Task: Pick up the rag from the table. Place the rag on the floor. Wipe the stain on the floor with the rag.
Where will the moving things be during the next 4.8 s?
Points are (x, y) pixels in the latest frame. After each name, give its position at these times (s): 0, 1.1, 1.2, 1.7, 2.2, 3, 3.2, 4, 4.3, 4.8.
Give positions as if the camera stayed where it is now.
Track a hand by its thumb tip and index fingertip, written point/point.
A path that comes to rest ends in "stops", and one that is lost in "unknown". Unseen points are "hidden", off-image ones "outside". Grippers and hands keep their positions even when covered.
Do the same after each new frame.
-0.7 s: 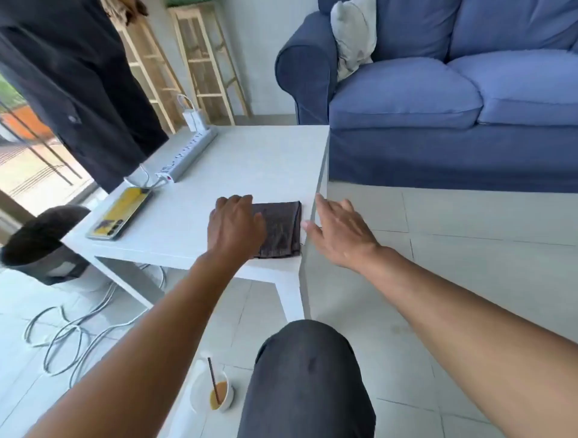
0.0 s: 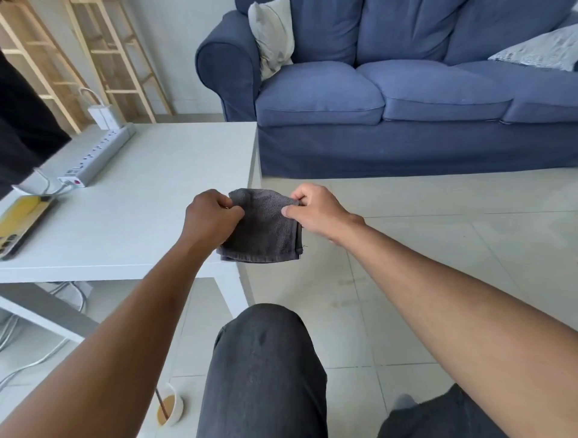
dark gray folded rag: (262, 226) (339, 323) (338, 326) (342, 279) (351, 301) (408, 284) (373, 280) (344, 294) (405, 285) (359, 309)
left hand: (245, 212)/(239, 215) (309, 310)/(307, 295) (308, 308)/(307, 289) (310, 304)/(309, 283) (315, 300)/(313, 282) (330, 298)/(324, 277) (328, 299)/(324, 278) (318, 304)/(311, 277) (318, 304)/(313, 277) (314, 307)/(311, 277)
right hand: (291, 213)/(296, 207) (340, 322)/(337, 311) (330, 334)/(326, 319) (332, 287)/(329, 274) (340, 305)/(337, 290) (391, 281)/(397, 273) (355, 290)/(357, 278) (336, 309)/(334, 295) (388, 286)/(394, 277) (351, 323)/(348, 309)

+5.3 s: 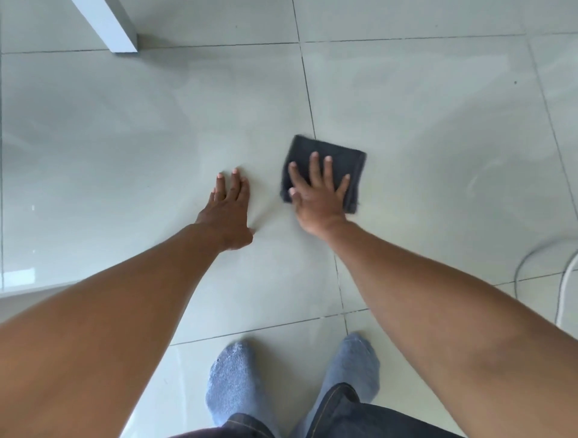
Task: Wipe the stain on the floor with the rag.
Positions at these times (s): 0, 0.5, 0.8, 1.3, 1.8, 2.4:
dark gray folded rag: (323, 174) (344, 206) (321, 185) (310, 201) (307, 199) (309, 207)
left hand: (249, 230)/(240, 177) (248, 230)/(241, 177) (245, 230)/(241, 177) (246, 230)/(242, 177) (247, 230)/(242, 176) (246, 218)/(230, 192)
right hand: (296, 191)/(296, 166) (317, 223)/(318, 198) (294, 205)/(294, 179) (284, 223)/(281, 197) (282, 222)/(278, 195) (300, 223)/(301, 188)

